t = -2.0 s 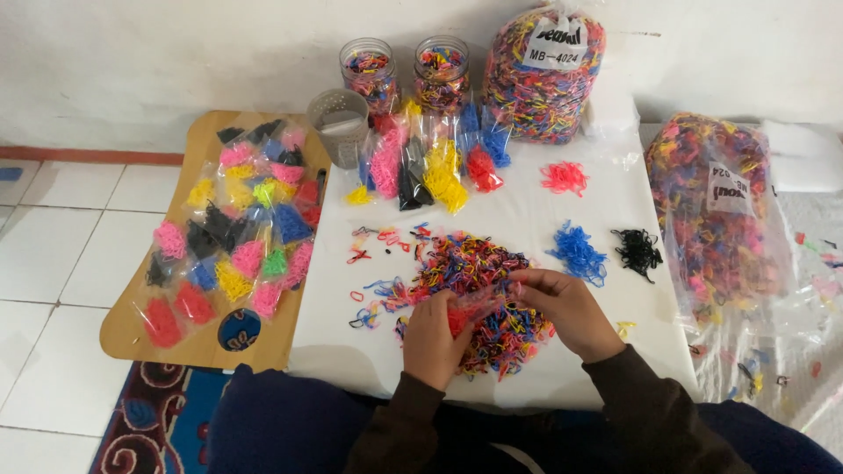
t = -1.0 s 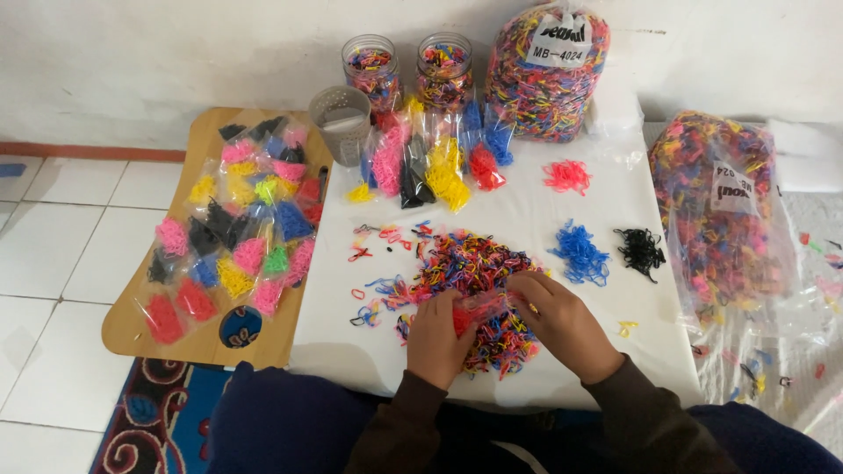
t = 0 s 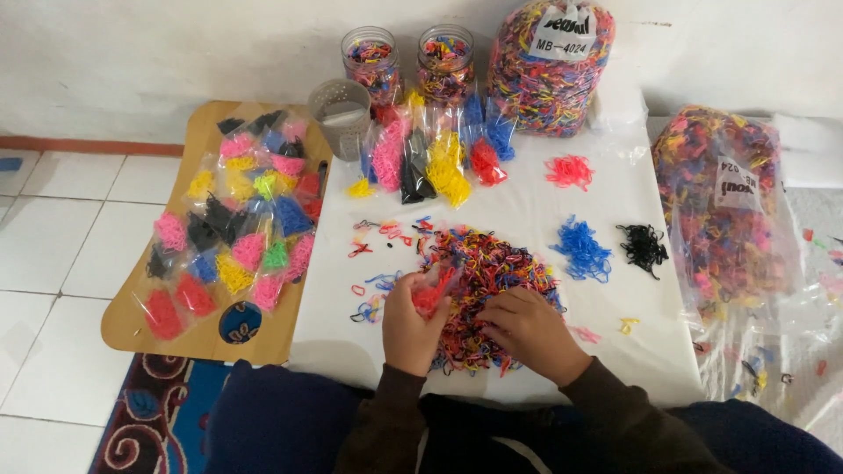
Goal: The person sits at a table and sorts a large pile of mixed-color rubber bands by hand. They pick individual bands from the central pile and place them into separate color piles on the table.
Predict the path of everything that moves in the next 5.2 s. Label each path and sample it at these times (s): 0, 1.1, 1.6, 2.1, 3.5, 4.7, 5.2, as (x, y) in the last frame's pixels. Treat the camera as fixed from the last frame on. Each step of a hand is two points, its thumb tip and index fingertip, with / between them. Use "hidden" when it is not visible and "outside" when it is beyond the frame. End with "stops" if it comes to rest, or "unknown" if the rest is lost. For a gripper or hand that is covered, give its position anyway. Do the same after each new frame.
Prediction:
small clear bag of red rubber bands: (432, 294) (460, 305) (469, 307) (451, 298) (436, 295) (446, 298) (449, 299)
left hand: (448, 297)/(423, 278) (464, 313)/(449, 289) (470, 317)/(455, 292) (457, 308)/(437, 284) (456, 302)/(426, 281) (458, 308)/(433, 285) (459, 310)/(435, 287)
right hand: (481, 328)/(479, 318) (516, 290)/(509, 278) (516, 296)/(503, 284) (515, 300)/(510, 290) (503, 296)/(494, 280) (509, 285)/(511, 272) (519, 286)/(511, 272)

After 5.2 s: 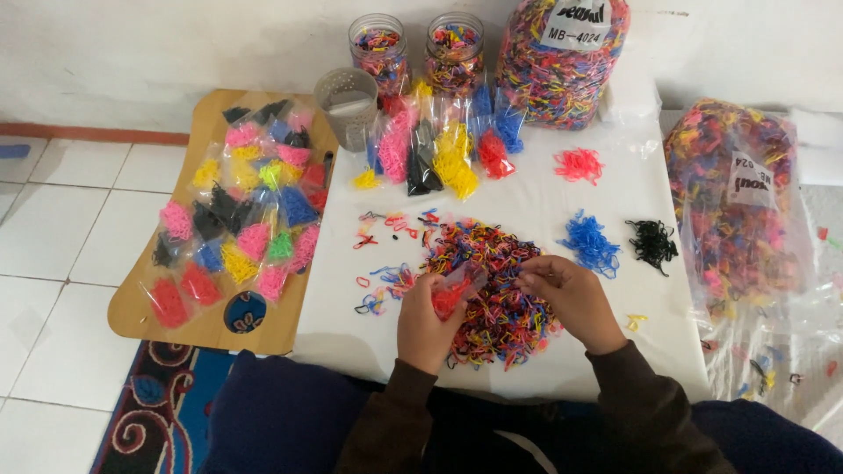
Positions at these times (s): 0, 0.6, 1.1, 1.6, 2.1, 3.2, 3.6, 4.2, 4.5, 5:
small clear bag of red rubber bands: (454, 292) (469, 299) (426, 287) (399, 283) (415, 285) (445, 310) (445, 310) (407, 282) (390, 280) (371, 283)
left hand: (465, 304)/(441, 280) (473, 309)/(456, 283) (444, 291)/(418, 272) (420, 286)/(386, 265) (429, 298)/(405, 266) (452, 325)/(438, 291) (452, 327)/(440, 294) (422, 290)/(398, 276) (407, 279)/(381, 265) (394, 271)/(360, 267)
right hand: (526, 280)/(519, 265) (521, 285)/(500, 270) (492, 311)/(480, 298) (446, 318)/(445, 308) (495, 276)/(492, 270) (486, 310)/(482, 277) (482, 307)/(477, 301) (515, 300)/(509, 287) (448, 313)/(439, 297) (401, 296)/(403, 276)

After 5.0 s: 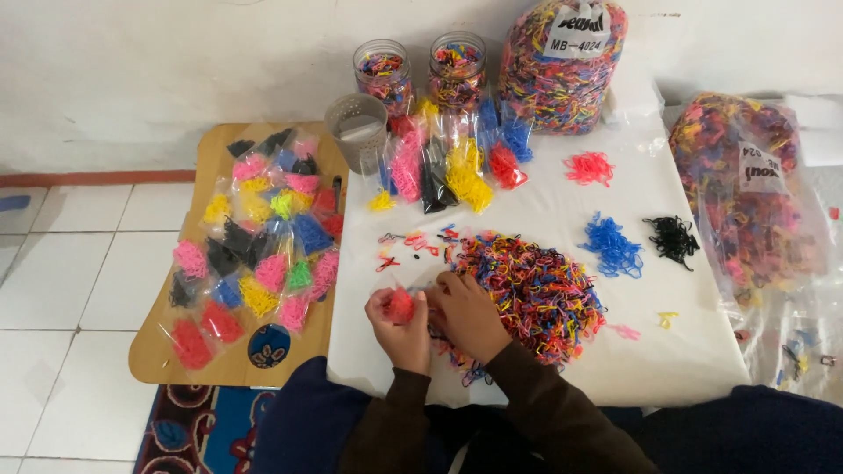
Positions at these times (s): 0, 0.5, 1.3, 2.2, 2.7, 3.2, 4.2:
small clear bag of red rubber bands: (400, 305) (445, 304) (456, 307) (460, 310) (460, 310) (464, 311) (457, 308)
left hand: (423, 291)/(387, 291) (466, 309)/(434, 289) (472, 315)/(443, 289) (477, 316)/(449, 290) (475, 316)/(448, 291) (479, 315)/(455, 292) (474, 314)/(445, 289)
right hand: (430, 316)/(430, 295) (537, 274)/(529, 266) (520, 313)/(516, 305) (538, 301)/(529, 289) (548, 305)/(534, 287) (534, 307)/(530, 293) (528, 302)/(518, 290)

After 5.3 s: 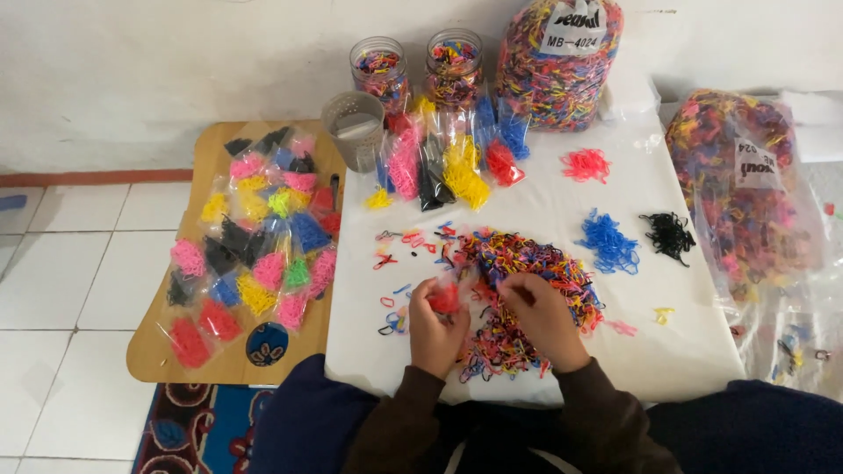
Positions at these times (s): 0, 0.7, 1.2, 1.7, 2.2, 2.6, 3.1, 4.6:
small clear bag of red rubber bands: (447, 296) (457, 301) (464, 304) stops
left hand: (468, 307)/(435, 283) (469, 312)/(445, 286) (472, 320)/(454, 289) stops
right hand: (503, 290)/(498, 288) (531, 300)/(518, 269) (511, 292)/(501, 271) (504, 288)/(495, 273) (503, 280)/(490, 259) (520, 271)/(500, 248) (552, 279)/(547, 265) (540, 321)/(542, 307)

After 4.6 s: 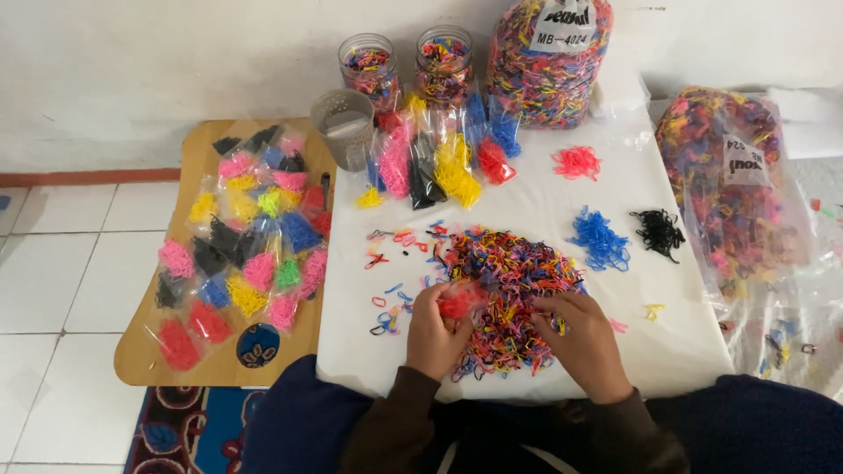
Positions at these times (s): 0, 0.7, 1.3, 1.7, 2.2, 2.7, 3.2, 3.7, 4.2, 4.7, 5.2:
right hand: (533, 318)/(535, 304) (521, 297)/(514, 286) (553, 315)/(541, 302) (543, 335)/(537, 328) (539, 308)/(537, 288) (544, 321)/(540, 316) (536, 324)/(530, 315) (541, 319)/(533, 310) (569, 286)/(565, 280) (608, 155)/(605, 147) (614, 277)/(606, 265)

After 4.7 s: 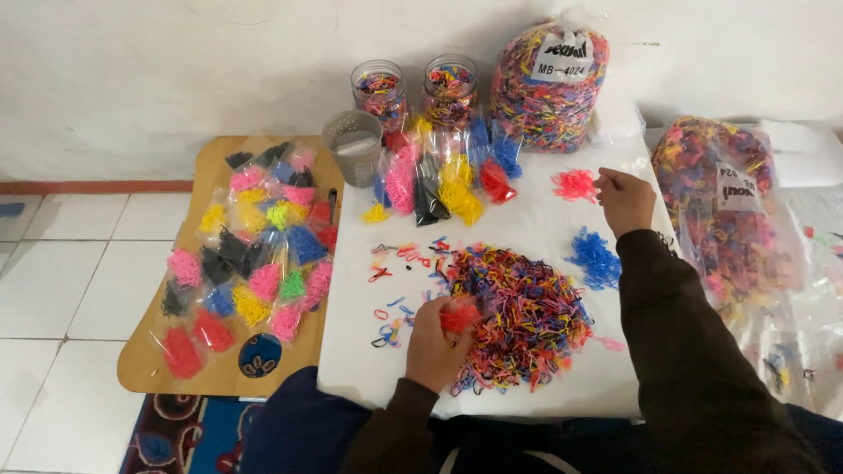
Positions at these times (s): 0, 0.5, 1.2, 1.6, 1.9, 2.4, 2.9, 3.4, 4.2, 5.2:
small clear bag of red rubber bands: (461, 313) (462, 314) (464, 315) (477, 328) (486, 333) (490, 335) (498, 338) (476, 325) (478, 325) (480, 332)
left hand: (469, 328)/(449, 302) (472, 328)/(451, 302) (473, 329)/(452, 302) (484, 338)/(464, 312) (490, 344)/(476, 315) (492, 347)/(478, 317) (499, 353)/(486, 322) (486, 339)/(465, 309) (488, 338)/(468, 310) (488, 343)/(472, 315)
right hand: (605, 179)/(602, 172) (610, 296)/(603, 285) (580, 322)/(571, 309) (562, 318)/(553, 309) (565, 312)/(554, 308) (558, 328)/(550, 317) (545, 350)/(534, 322) (546, 357)/(540, 345) (554, 329)/(544, 324) (551, 324)/(550, 324)

